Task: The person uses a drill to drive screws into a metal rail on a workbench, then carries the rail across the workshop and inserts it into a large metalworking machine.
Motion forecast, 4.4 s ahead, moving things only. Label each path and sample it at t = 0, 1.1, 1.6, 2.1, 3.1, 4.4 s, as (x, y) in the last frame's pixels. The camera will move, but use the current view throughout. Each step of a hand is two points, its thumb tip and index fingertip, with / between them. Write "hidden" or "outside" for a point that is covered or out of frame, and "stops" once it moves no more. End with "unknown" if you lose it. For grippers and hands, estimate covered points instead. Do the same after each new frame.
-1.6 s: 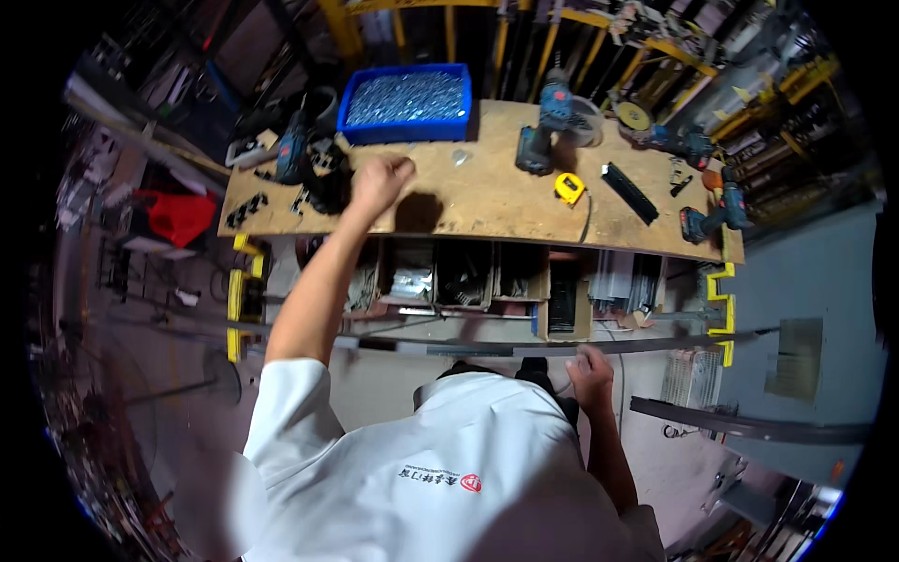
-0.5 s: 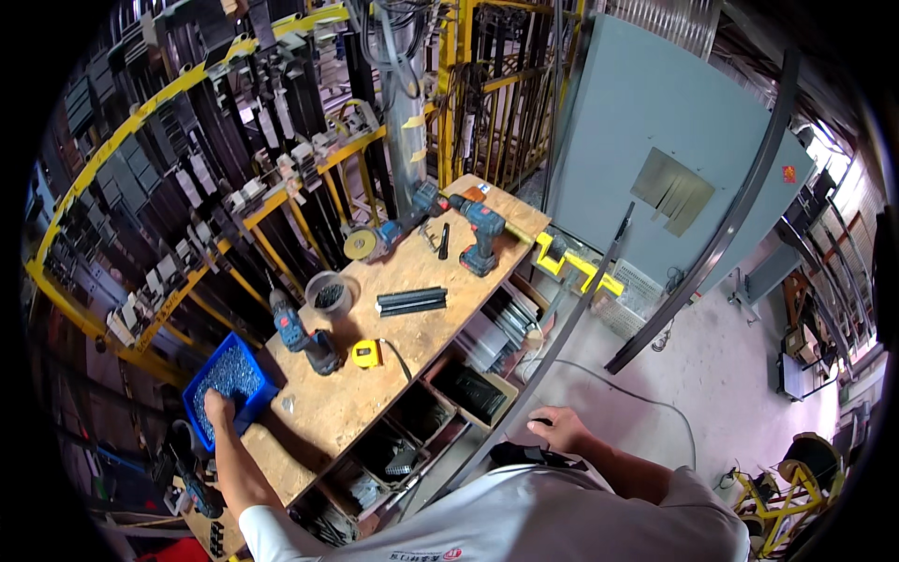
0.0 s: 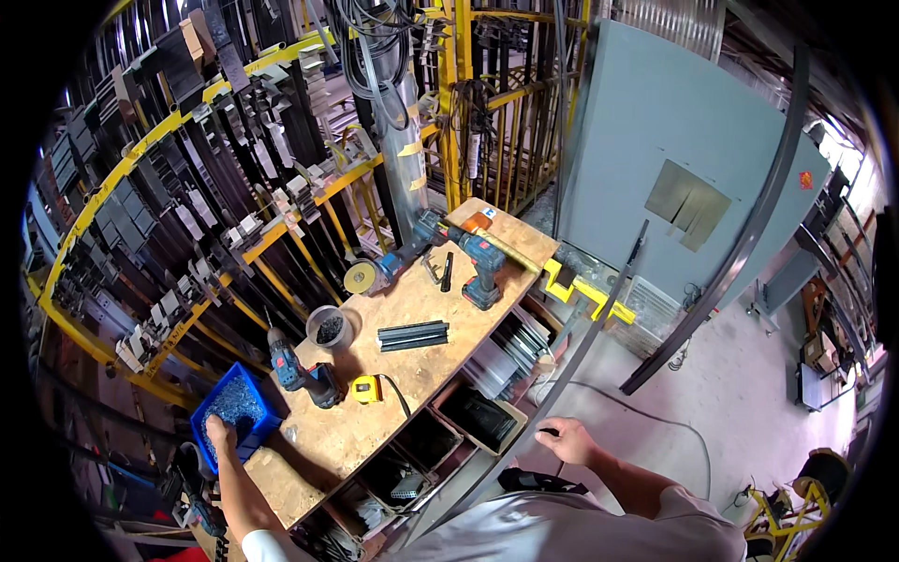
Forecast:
blue cordless drill with yellow bit: (482, 267) (493, 252) (466, 525) outside outside outside
long dark metal rail: (541, 412) (541, 412) (541, 412) (541, 412) (541, 412) (456, 493)
short black profile strip: (419, 542) (419, 542) (419, 542) (419, 542) (419, 542) (440, 520)
small silver screw: hidden (364, 524) (361, 518) (366, 554) outside (469, 540)
left hand: (219, 422)/(219, 422) (353, 527)/(359, 527) (356, 523)/(362, 519) (356, 553)/(362, 554) (443, 561)/outside (447, 525)/(433, 518)
right hand: (537, 436)/(538, 429) (480, 260)/(482, 249) (471, 525)/(469, 502) outside outside outside

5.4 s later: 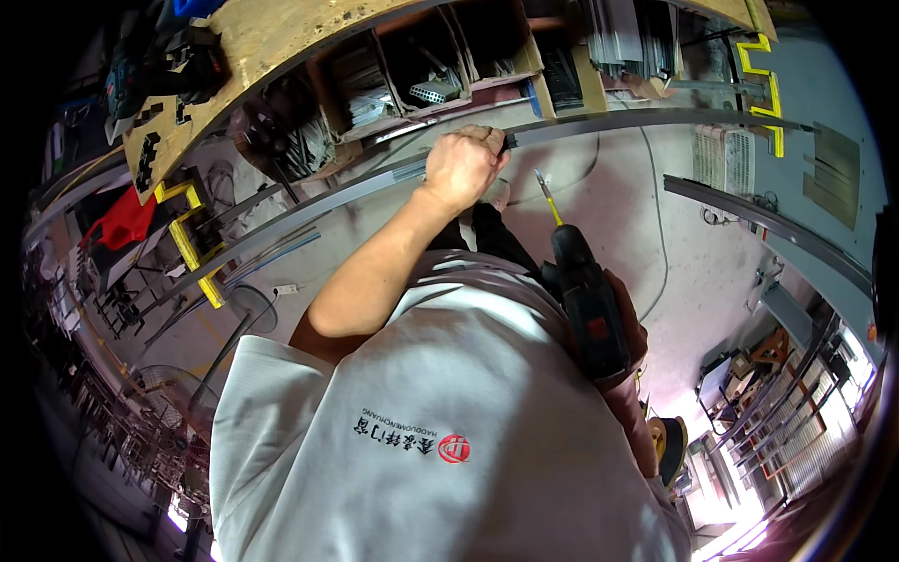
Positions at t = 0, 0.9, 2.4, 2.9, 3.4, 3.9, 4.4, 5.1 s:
blue cordless drill with yellow bit: (590, 306) (570, 256) (550, 238) (550, 234) (550, 232) (548, 226) (590, 303) (561, 313)
long dark metal rail: (503, 139) (511, 138) (513, 130) (512, 125) (510, 125) (513, 124) (535, 128) (492, 145)
short black profile strip: (494, 145) (462, 158) (453, 167) hidden hidden hidden hidden hidden
small silver screw: (539, 177) (515, 144) (515, 133) (513, 138) (513, 145) hidden hidden hidden
left hand: (506, 155)/(497, 142) (503, 156)/(498, 140) (499, 172)/(500, 146) (497, 168)/(500, 153) (505, 178)/(499, 149) (500, 178)/(501, 146) (452, 174)/(442, 161) outside
right hand: (572, 318)/(612, 270) (562, 279)/(587, 207) (548, 260)/(561, 184) (561, 255)/(555, 188) (573, 258)/(554, 187) (574, 247)/(551, 178) (593, 333)/(598, 244) (551, 344)/(590, 292)

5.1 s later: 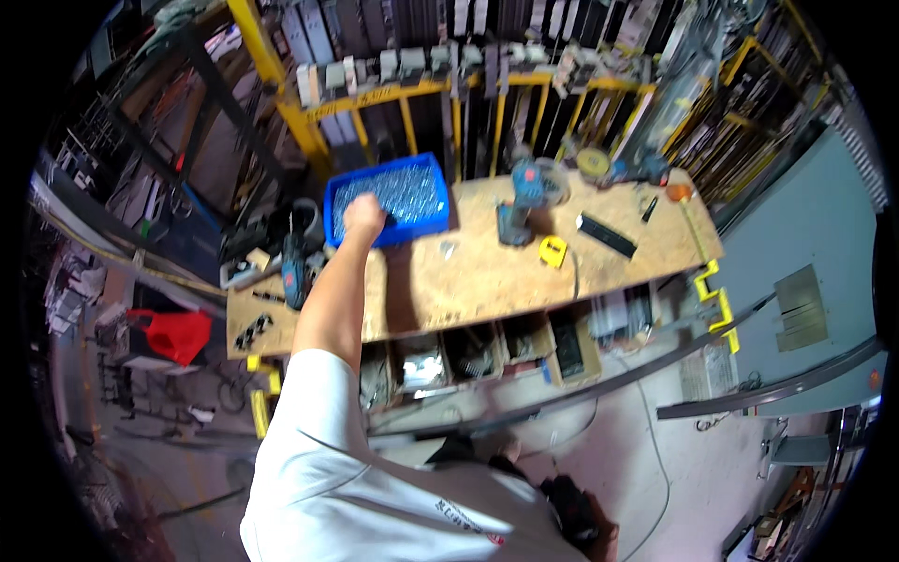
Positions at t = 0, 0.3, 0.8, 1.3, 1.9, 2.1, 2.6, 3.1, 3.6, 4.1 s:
blue cordless drill with yellow bit: (569, 509) (570, 510) (565, 495) (578, 483) (545, 523) (559, 528) (561, 540) (544, 523) (515, 496) (497, 488)
small silver screw: hidden hidden hidden hidden (480, 467) (498, 474) (509, 470) (495, 455) (476, 437) (468, 436)
left hand: (381, 211)/(373, 209) (379, 202)/(381, 205) (386, 194)/(389, 198) (526, 286)/(523, 302) (476, 454)/(479, 465) (495, 461)/(498, 471) (508, 456)/(509, 466) (483, 456)/(483, 458) (467, 438)/(466, 421) (466, 439)/(466, 425)
right hand: (563, 528)/(587, 493) (557, 512)/(584, 477) (551, 495)/(576, 458) (555, 491)/(574, 454) (538, 529)/(553, 502) (554, 531)/(566, 507) (559, 544)/(567, 516) (535, 535)/(549, 498) (512, 508)/(525, 471) (495, 500)/(507, 462)

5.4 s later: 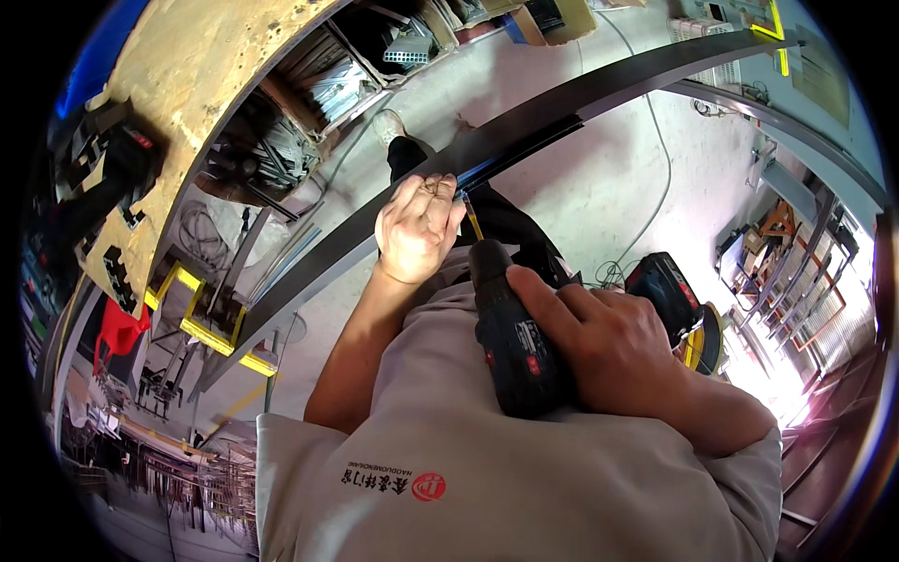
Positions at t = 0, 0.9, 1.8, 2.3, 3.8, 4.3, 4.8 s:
long dark metal rail: (541, 117) (540, 119) (537, 119) (538, 114) (549, 103) (568, 95) (450, 179)
left hand: (453, 202)/(453, 180) (459, 205)/(454, 179) (458, 206)/(456, 181) (460, 201)/(459, 176) (509, 165)/(480, 159) (536, 142)/(520, 134) (374, 244)/(331, 223)

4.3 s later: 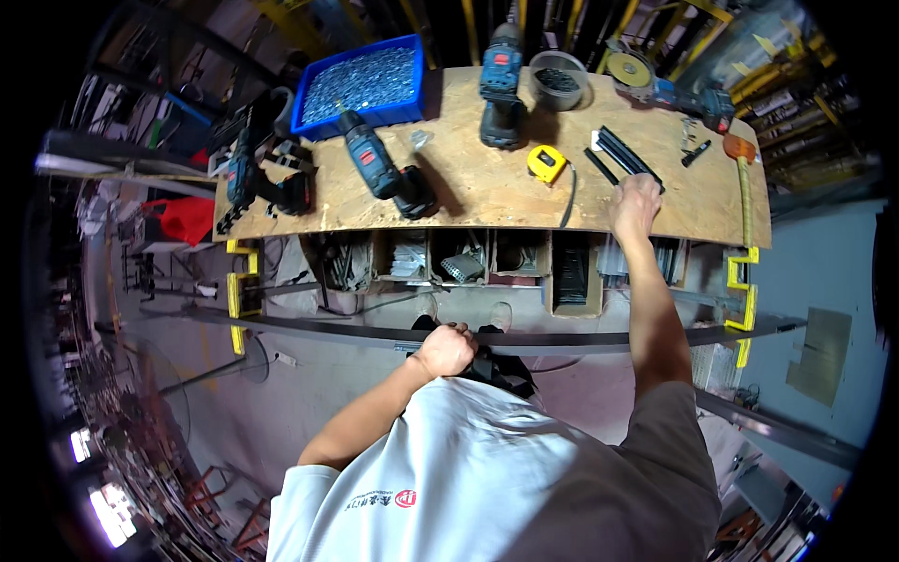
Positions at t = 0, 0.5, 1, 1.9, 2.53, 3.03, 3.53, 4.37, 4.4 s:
long dark metal rail: (499, 341) (396, 344) (355, 333) (384, 332) (280, 341) (296, 349) (358, 364) (384, 382) (385, 381)
short black profile strip: (605, 170) (589, 229) (341, 249) (314, 253) (240, 330) (240, 327) (259, 322) stops
left hand: (467, 359)/(461, 350) (350, 345)/(341, 318) (298, 332)/(294, 329) (359, 336)/(359, 331) (223, 298)/(226, 293) (252, 304)/(260, 297) (251, 319)/(250, 306) stops
right hand: (619, 191)/(625, 185) (615, 216)/(605, 222) (364, 274)/(378, 265) (347, 247)/(342, 258) (278, 339)/(276, 326) (278, 330)/(274, 318) (284, 319)/(288, 315) (297, 324)/(300, 318) (296, 323)/(300, 318)

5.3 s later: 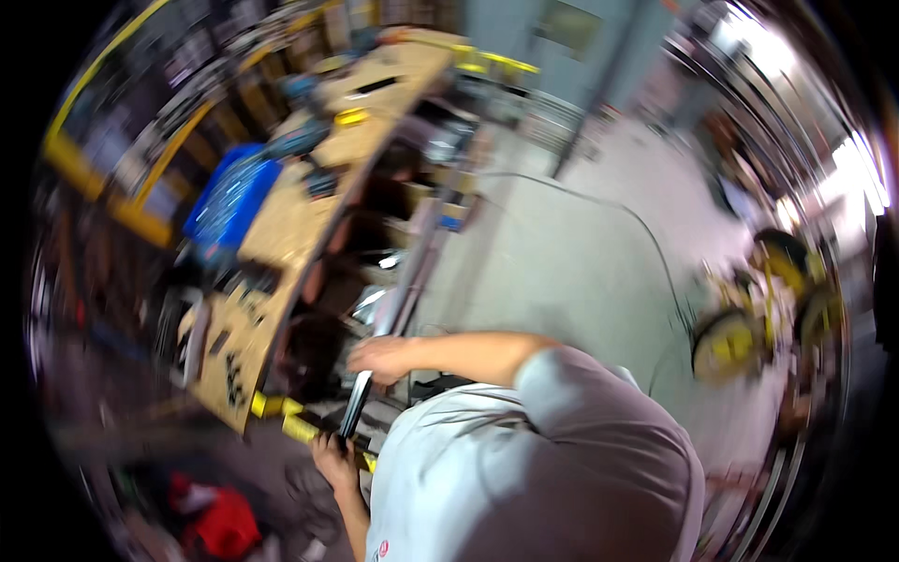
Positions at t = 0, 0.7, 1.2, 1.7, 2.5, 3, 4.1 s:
blue cordless drill with yellow bit: (306, 150) (306, 150) (306, 150) (306, 150) (316, 144) (315, 127) (411, 455)
long dark metal rail: (433, 225) (377, 318) stops
short black profile strip: (357, 403) (349, 420) (349, 420) (349, 420) (349, 420) (349, 420) hidden
small silver screw: hidden hidden hidden (325, 330) (365, 355) (355, 377) (347, 411)
left hand: (350, 439)/(340, 432) (393, 427)/(373, 431) (394, 410)/(381, 416) (324, 337)/(339, 335) (367, 353)/(383, 370) (346, 380)/(360, 382) (331, 410)/(340, 407)
right hand: (378, 375)/(362, 369) (242, 209)/(234, 200) (238, 198)/(235, 196) (313, 314)/(314, 315) (322, 171)/(322, 152) (312, 151)/(318, 149) (442, 429)/(398, 409)

